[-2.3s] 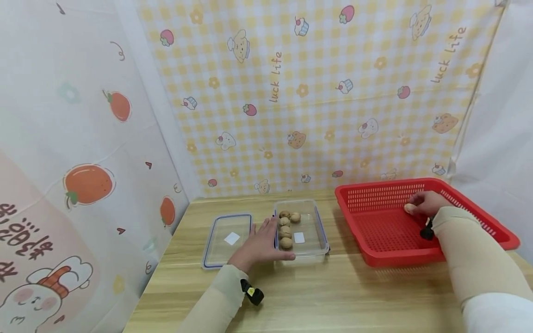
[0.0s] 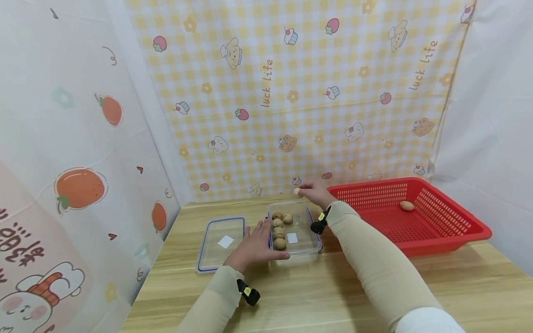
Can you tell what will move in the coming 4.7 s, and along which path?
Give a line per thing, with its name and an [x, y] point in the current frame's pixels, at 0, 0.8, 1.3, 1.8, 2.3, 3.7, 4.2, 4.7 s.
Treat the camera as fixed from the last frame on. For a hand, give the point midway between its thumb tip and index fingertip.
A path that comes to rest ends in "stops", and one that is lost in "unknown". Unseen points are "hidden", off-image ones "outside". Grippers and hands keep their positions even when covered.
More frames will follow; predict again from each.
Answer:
light brown walnut: [297, 191] [295, 209] [296, 214] stops
right hand: [294, 192] [291, 209] [294, 216] [294, 215] [308, 179] [401, 191] [400, 206] [397, 202]

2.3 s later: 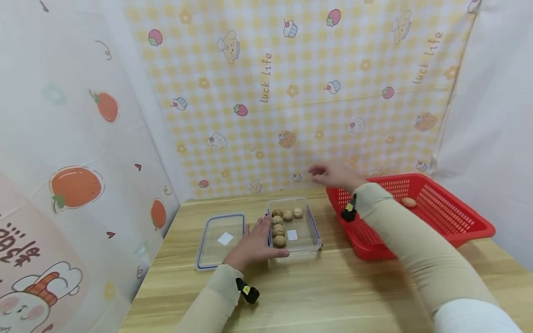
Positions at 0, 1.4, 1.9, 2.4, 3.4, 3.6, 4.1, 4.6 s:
light brown walnut: [409, 202] [409, 202] [407, 202] [403, 199] [369, 183] [359, 185] [334, 191] [310, 200]
right hand: [308, 176] [403, 188] [401, 203] [399, 199] [364, 180] [355, 183] [329, 189] [307, 199]

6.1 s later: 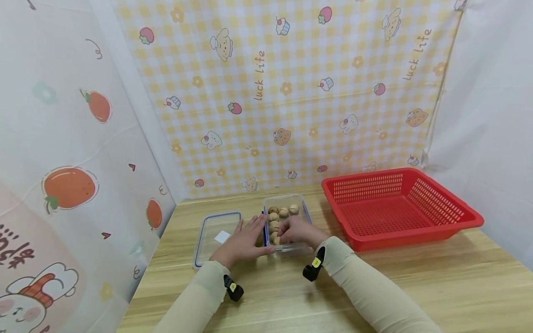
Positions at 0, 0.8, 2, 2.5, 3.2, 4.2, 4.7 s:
clear plastic lid with blue rim: [218, 239] [218, 240] [250, 209] [287, 205] [283, 177] [285, 202] [288, 216]
left hand: [268, 232] [204, 218] [222, 206] [258, 198] [252, 175] [271, 216] [274, 228]
right hand: [277, 243] [237, 222] [267, 196] [306, 192] [303, 162] [291, 211] [293, 224]

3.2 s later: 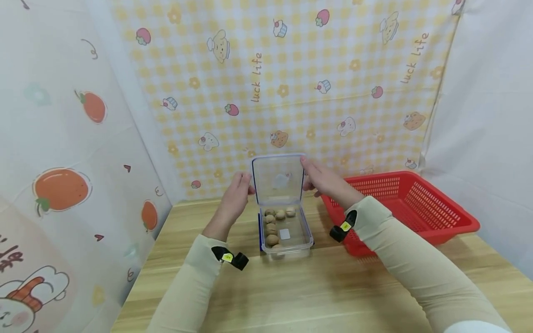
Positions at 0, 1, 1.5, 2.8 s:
clear plastic lid with blue rim: [278, 179] [280, 204] [284, 219] [279, 210]
left hand: [248, 177] [266, 218] [269, 230] [248, 210]
right hand: [298, 164] [286, 213] [288, 227] [303, 205]

